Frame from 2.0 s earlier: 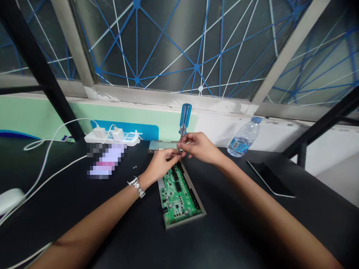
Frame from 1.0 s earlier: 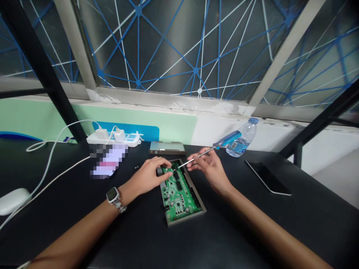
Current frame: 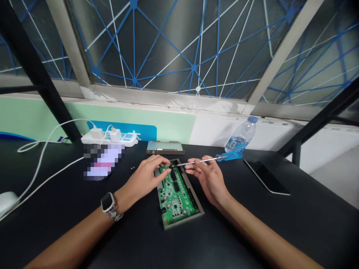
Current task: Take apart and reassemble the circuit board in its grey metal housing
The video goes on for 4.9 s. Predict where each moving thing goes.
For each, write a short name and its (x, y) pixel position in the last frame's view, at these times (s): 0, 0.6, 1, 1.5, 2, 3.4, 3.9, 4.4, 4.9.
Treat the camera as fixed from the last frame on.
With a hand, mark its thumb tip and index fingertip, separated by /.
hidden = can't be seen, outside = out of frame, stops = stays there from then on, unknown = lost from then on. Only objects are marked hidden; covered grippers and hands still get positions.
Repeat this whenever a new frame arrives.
blue-handled screwdriver: (210, 160) (206, 161) (205, 162) (204, 161) (203, 161) (206, 158) (202, 142) (174, 129) (175, 130)
small silver screw: (171, 166) (171, 168) (164, 160) (134, 166) hidden hidden (134, 167) stops
left hand: (168, 169)/(170, 167) (167, 171)/(170, 173) (160, 163)/(162, 165) (132, 165)/(132, 167) (133, 167)/(136, 164) (164, 159)/(166, 163) (175, 159)/(180, 158) (171, 157)/(174, 155) (170, 158)/(174, 157)
right hand: (195, 161)/(204, 160) (193, 161)/(199, 163) (195, 159)/(197, 163) (193, 160)/(196, 165) (193, 161)/(196, 165) (194, 159)/(198, 164) (186, 151)/(191, 152) (168, 135)/(168, 138) (170, 137)/(170, 141)

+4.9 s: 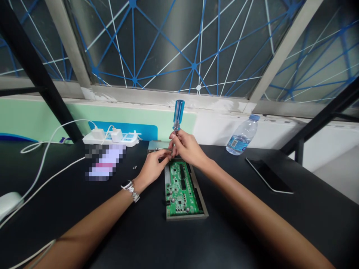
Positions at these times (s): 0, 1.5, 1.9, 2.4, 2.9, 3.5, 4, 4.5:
green circuit board: (182, 189) (182, 189) (182, 189) (182, 189) (182, 189) (182, 189) (182, 189) (190, 190)
right hand: (171, 136)/(171, 141) (171, 140)/(166, 140) (170, 135)/(177, 134) (170, 134)/(181, 138) (169, 134)/(183, 139) (168, 131)/(181, 139) (168, 131)/(173, 134) (169, 132)/(173, 136)

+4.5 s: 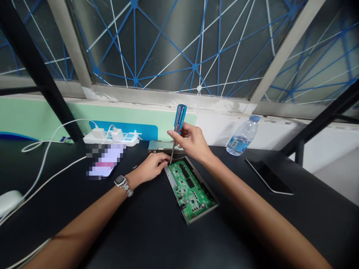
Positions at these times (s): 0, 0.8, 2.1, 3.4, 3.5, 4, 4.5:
left hand: (167, 162)/(174, 163) (170, 160)/(177, 156) (175, 156)/(177, 154) (174, 154)/(175, 156) (173, 155)/(175, 160) (173, 156)/(177, 156) (172, 155)/(176, 150)
right hand: (169, 132)/(174, 136) (172, 133)/(172, 136) (170, 144)/(172, 147) (170, 142)/(167, 144) (171, 140)/(168, 143) (168, 145)/(173, 143) (168, 145)/(172, 147)

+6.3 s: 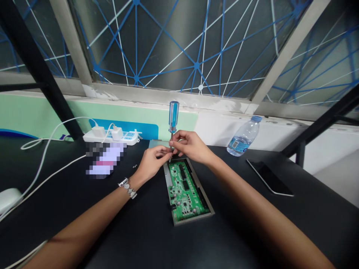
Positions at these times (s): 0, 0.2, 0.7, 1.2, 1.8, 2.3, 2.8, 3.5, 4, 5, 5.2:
blue-handled screwdriver: (172, 131) (172, 131) (173, 131) (174, 131) (175, 131) (174, 131) (173, 131) (207, 146) (210, 156) (207, 158) (206, 159)
left hand: (173, 154)/(173, 153) (172, 154)/(172, 154) (174, 153)/(173, 155) (173, 154)/(172, 154) (176, 155)/(175, 155) (172, 155)/(171, 154) (174, 156)/(174, 154) (166, 170)/(168, 169) (168, 173)/(170, 177) (168, 170)/(170, 170) (168, 170)/(171, 171)
right hand: (170, 144)/(173, 143) (170, 146)/(172, 144) (166, 147)/(167, 145) (171, 146)/(174, 145) (167, 146)/(169, 148) (170, 147)/(171, 146) (170, 147)/(172, 148) (189, 155)/(200, 152) (192, 162)/(204, 160) (194, 158)/(201, 160) (194, 157)/(197, 164)

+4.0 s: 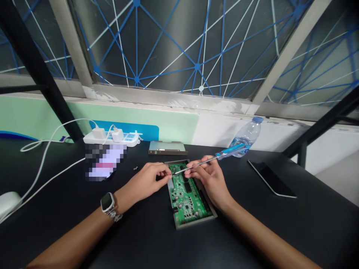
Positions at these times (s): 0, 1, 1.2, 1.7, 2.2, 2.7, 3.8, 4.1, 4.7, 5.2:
blue-handled screwdriver: (212, 158) (210, 160) (209, 161) (212, 162) (211, 162) (212, 161) (211, 173) (203, 177) stops
small silver screw: (173, 174) (174, 170) (174, 170) (145, 164) (139, 167) hidden hidden hidden hidden hidden
left hand: (169, 175)/(171, 179) (170, 172)/(171, 173) (170, 172)/(173, 173) (142, 163)/(142, 165) (138, 170)/(142, 165) (137, 168)/(141, 171) (173, 159)/(176, 162) (170, 161)/(176, 162) (170, 161)/(177, 162) (168, 158)/(171, 162)
right hand: (194, 164)/(206, 162) (196, 161)/(202, 162) (196, 159)/(199, 166) (200, 159)/(203, 166) (198, 160)/(203, 166) (197, 161)/(202, 166) (206, 170)/(212, 179) (202, 175)/(206, 181) (185, 184)/(190, 187) (184, 182)/(189, 189)

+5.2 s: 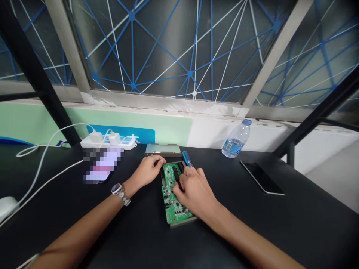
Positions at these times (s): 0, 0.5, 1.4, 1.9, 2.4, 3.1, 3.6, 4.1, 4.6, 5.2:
green circuit board: (177, 194) (171, 196) (175, 182) (172, 177) (172, 165) (178, 167) (178, 177) (174, 169) (174, 174) (176, 175)
left hand: (163, 160)/(166, 164) (165, 155)/(165, 162) (174, 167)/(176, 160) (172, 163)/(172, 157) (160, 158)/(160, 143) (166, 165)/(157, 174) (172, 169)/(171, 179) (164, 161)/(158, 171) (175, 174)/(163, 181) (173, 177)/(170, 174)
right hand: (178, 182)/(183, 189) (170, 183)/(175, 187) (181, 171)/(178, 178) (178, 184)/(184, 180) (184, 168)/(186, 173) (189, 173)/(189, 168) (180, 183)/(182, 173) (183, 167)/(186, 177) (174, 182)/(178, 187) (178, 179)/(180, 183)

